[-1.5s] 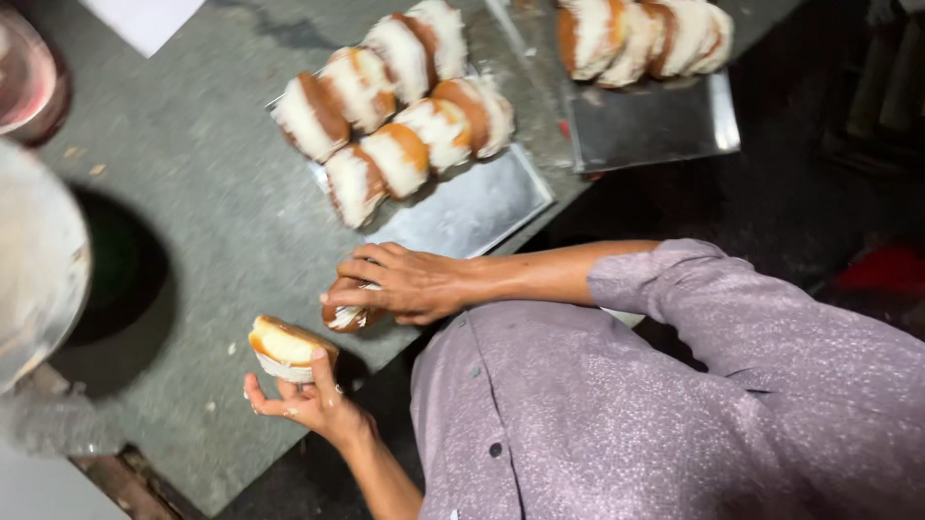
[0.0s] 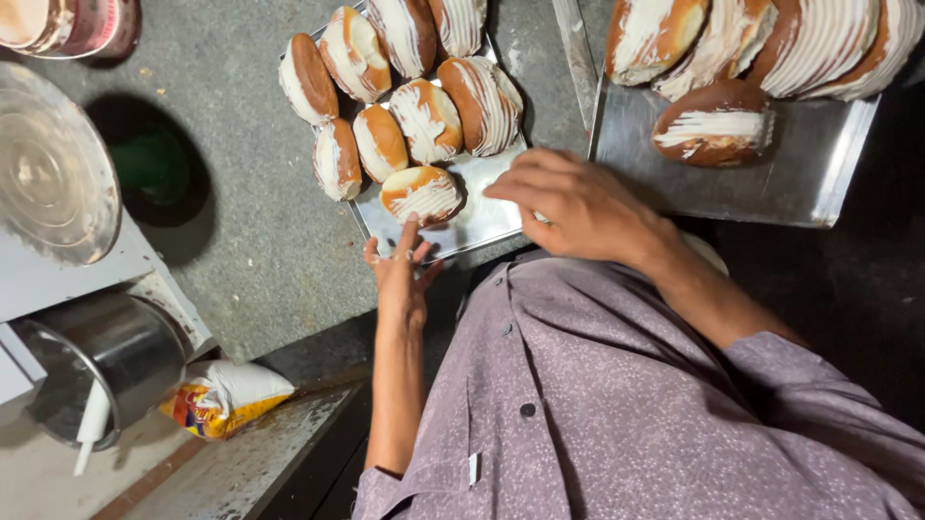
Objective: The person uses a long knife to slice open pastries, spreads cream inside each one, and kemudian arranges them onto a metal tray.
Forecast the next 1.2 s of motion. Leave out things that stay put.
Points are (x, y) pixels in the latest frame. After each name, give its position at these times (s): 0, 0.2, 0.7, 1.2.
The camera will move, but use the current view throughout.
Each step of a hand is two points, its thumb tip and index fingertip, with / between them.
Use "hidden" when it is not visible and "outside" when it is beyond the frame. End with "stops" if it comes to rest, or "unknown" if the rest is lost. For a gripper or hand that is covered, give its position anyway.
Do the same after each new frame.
left hand: (415, 221)/(375, 236) (391, 224)/(361, 234) (320, 241)/(285, 245) (234, 296)/(214, 301)
right hand: (526, 200)/(495, 186) (502, 221)/(480, 204) (386, 254)/(355, 235) (171, 322)/(116, 320)

